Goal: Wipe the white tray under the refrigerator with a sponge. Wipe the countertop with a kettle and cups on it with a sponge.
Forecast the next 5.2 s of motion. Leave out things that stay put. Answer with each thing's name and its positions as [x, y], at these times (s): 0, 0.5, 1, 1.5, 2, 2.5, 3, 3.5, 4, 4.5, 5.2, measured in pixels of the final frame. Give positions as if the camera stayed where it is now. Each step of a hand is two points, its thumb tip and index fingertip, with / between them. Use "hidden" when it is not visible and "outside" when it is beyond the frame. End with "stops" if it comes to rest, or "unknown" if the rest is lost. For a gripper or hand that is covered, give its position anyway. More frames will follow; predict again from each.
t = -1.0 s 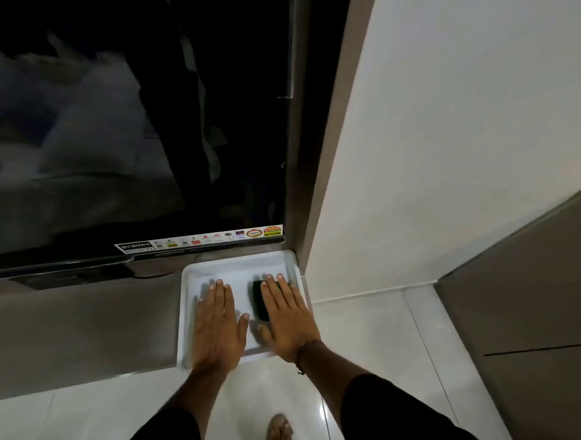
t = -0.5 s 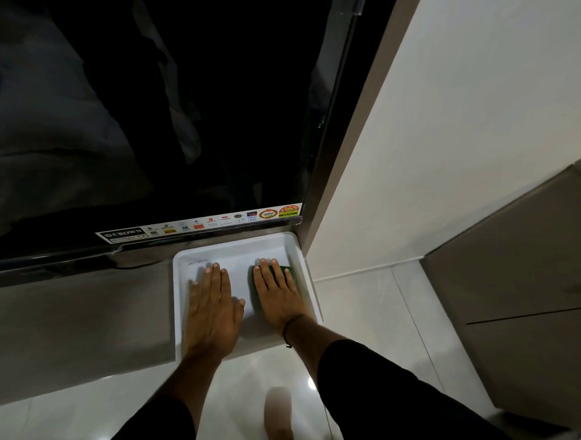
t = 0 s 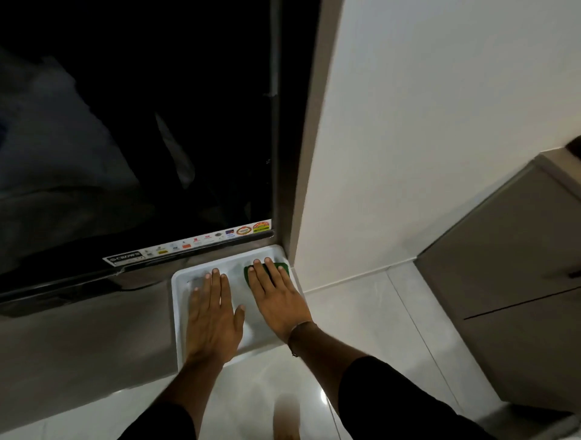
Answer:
green sponge: [266, 276] [490, 290] outside outside outside outside outside outside outside outside outside
left hand: [246, 306]/[223, 282] [442, 292]/[412, 262] outside outside outside outside stops
right hand: [258, 300]/[256, 265] [504, 312]/[500, 274] outside outside outside outside outside outside outside outside outside

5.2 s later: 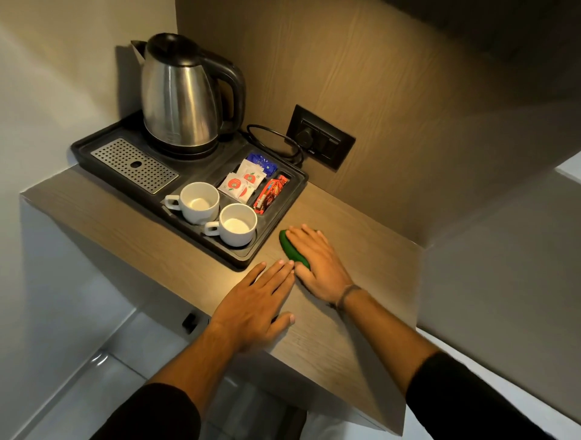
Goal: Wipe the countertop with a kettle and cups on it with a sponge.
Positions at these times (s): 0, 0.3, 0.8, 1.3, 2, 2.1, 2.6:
green sponge: [299, 249] [357, 282] [360, 303] [341, 316] [237, 417] outside outside
left hand: [295, 312]/[294, 270] [294, 312]/[294, 270] [293, 312]/[292, 270] [292, 314]/[291, 272] outside/[119, 411] outside unknown
right hand: [298, 262]/[292, 230] [353, 291]/[351, 257] [352, 315]/[361, 279] [326, 329]/[342, 289] outside/[223, 397] outside outside

